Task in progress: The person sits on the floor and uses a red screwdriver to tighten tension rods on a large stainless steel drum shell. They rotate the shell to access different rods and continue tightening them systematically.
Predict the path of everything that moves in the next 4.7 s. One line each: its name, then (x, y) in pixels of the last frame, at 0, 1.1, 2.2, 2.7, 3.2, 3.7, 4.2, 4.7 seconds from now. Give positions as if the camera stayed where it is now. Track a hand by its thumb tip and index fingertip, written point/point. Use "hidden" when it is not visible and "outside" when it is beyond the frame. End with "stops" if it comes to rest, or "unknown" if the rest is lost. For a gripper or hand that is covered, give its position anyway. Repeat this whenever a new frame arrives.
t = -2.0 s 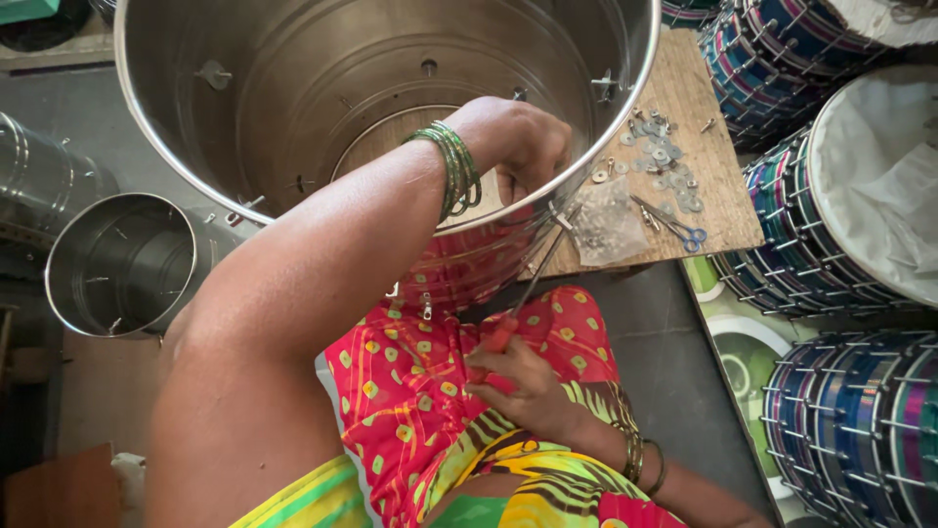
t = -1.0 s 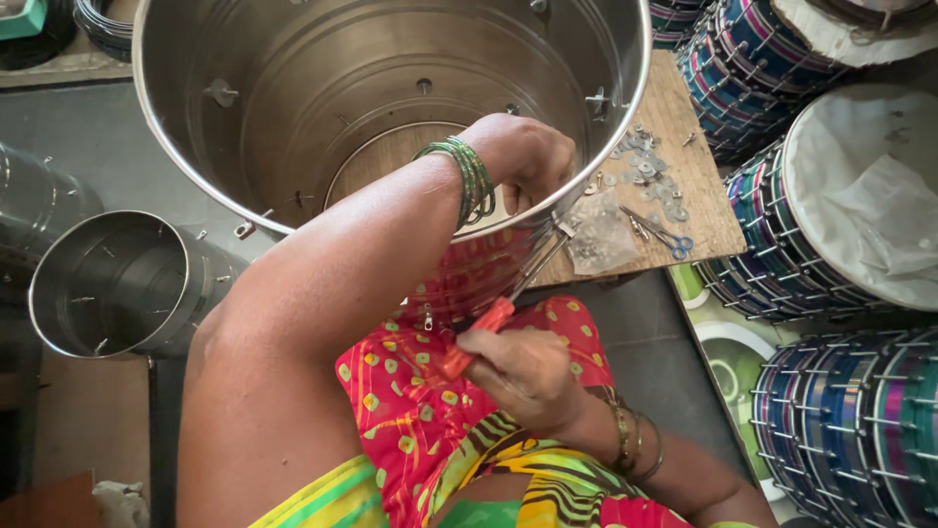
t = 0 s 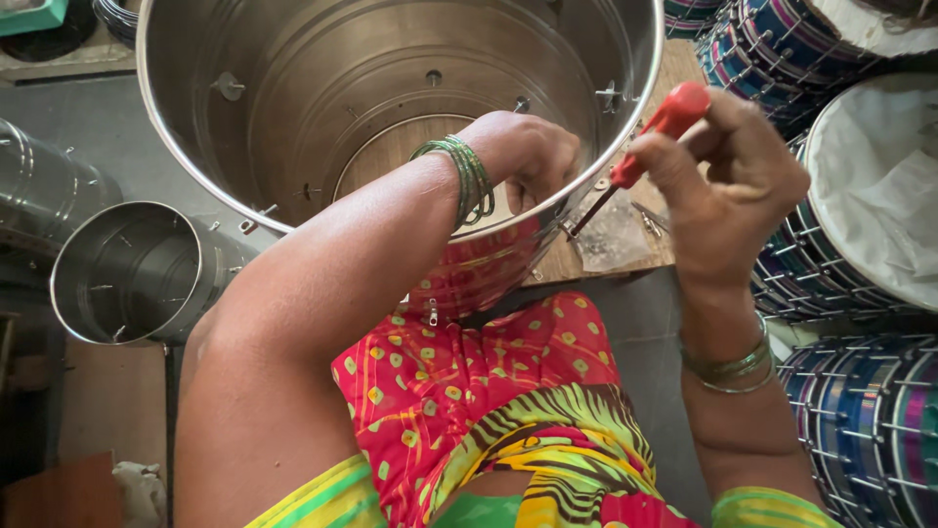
large stainless steel drum shell: (403, 117) (403, 117) (403, 117) (403, 117) (403, 117) (403, 117) (421, 102) (433, 103)
red-handled screwdriver: (630, 169) (643, 144) (617, 200) (573, 251) (529, 291) (567, 302) (603, 296) (615, 291)
left hand: (551, 215)/(547, 211) (547, 219)/(543, 209) (545, 220)/(550, 213) (537, 217)/(548, 211) (544, 217)/(551, 211) (559, 207)/(552, 213) (706, 89)/(644, 36) (656, 111)/(627, 115)
right hand: (639, 132)/(671, 98) (670, 76)/(712, 34) (628, 198)/(631, 180) (578, 253)/(569, 247) (538, 290)/(527, 297) (558, 327)/(564, 315) (583, 316)/(578, 327) (594, 312)/(589, 308)

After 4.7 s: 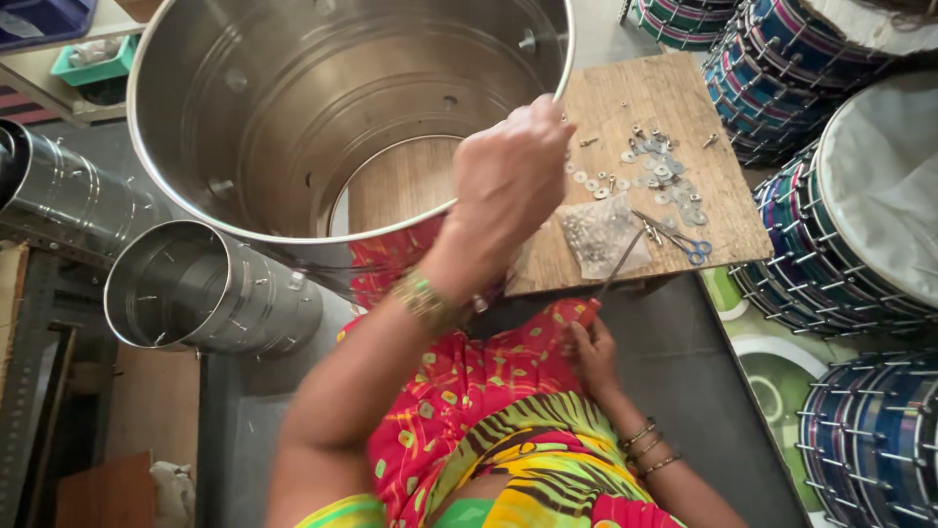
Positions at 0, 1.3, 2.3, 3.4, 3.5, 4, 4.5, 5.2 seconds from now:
large stainless steel drum shell: (359, 129) (327, 133) stops
red-handled screwdriver: (595, 304) (577, 240) (561, 264) (434, 350) (426, 351) (438, 354) (438, 342) (441, 322)
left hand: (569, 128)/(545, 132) (481, 239)/(474, 240) (474, 239)/(473, 236) (471, 234)/(468, 231) (471, 234)/(468, 230) (478, 231)/(474, 230) (483, 230)/(481, 230) (488, 231)/(487, 228)
right hand: (574, 325)/(571, 321) (630, 244)/(693, 194) (576, 255)/(570, 252) (419, 370)/(401, 382) (415, 375)/(392, 390) (395, 394)/(423, 343) (404, 384)/(453, 320) (402, 392)/(418, 339)

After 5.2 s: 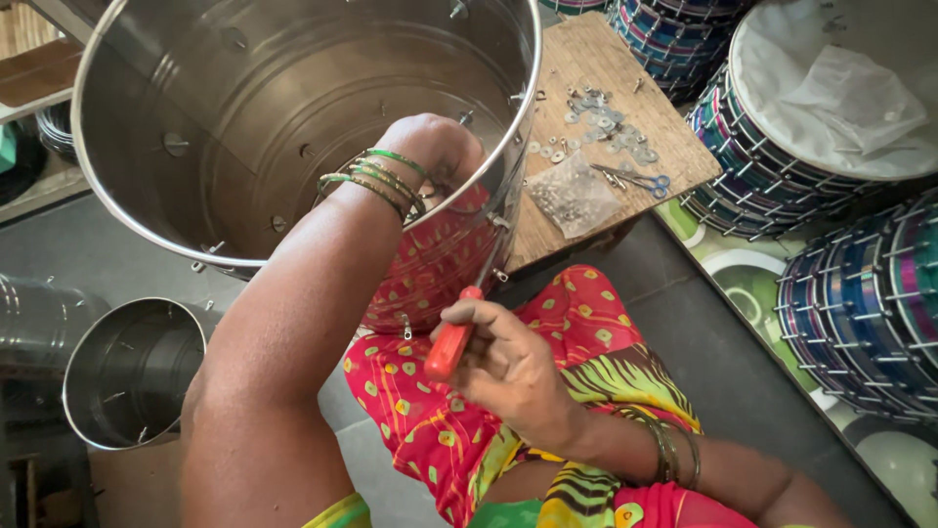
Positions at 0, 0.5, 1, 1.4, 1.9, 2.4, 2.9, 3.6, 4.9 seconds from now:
red-handled screwdriver: (471, 298) (416, 275) (531, 147) (554, 141) (559, 153) (544, 183) (513, 243) (476, 302) (594, 261)
left hand: (475, 210)/(471, 209) (474, 212)/(472, 211) (474, 217)/(474, 216) (476, 221)/(475, 220) (474, 222)/(474, 220) (469, 223)/(465, 218) (466, 222)/(458, 220) (461, 227)/(450, 228) (570, 60)/(517, 73)
right hand: (454, 376)/(453, 321) (421, 287)/(411, 248) (519, 151)/(528, 132) (567, 116)/(567, 114) (563, 132)/(576, 95) (546, 190)/(553, 157) (518, 248)/(515, 233) (484, 296)/(470, 305) (585, 279)/(580, 277)

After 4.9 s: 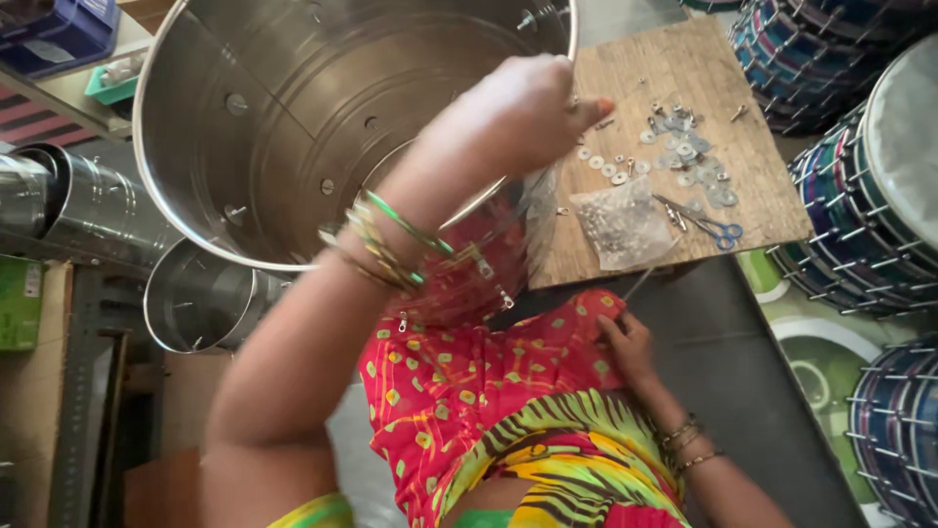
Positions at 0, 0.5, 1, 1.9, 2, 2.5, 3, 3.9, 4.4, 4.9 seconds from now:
red-handled screwdriver: (619, 304) (606, 296) (628, 298) (659, 297) (669, 292) (618, 301) (532, 262) (496, 285) (515, 266) (620, 273)
left hand: (615, 107)/(557, 107) (550, 134)/(517, 151) (439, 205)/(446, 204) (475, 250)/(477, 257) (475, 246)/(478, 248) (475, 238)/(480, 240) (474, 249)/(482, 251) (472, 252)/(482, 252) (465, 248)/(475, 244) (467, 242)/(473, 240)
right hand: (603, 321)/(600, 316) (591, 314)/(588, 315) (612, 312)/(609, 306) (683, 315)/(679, 281) (697, 312)/(697, 277) (594, 283)/(607, 305) (494, 270)/(488, 274) (485, 276)/(490, 262) (482, 268)/(487, 273) (616, 286)/(619, 259)

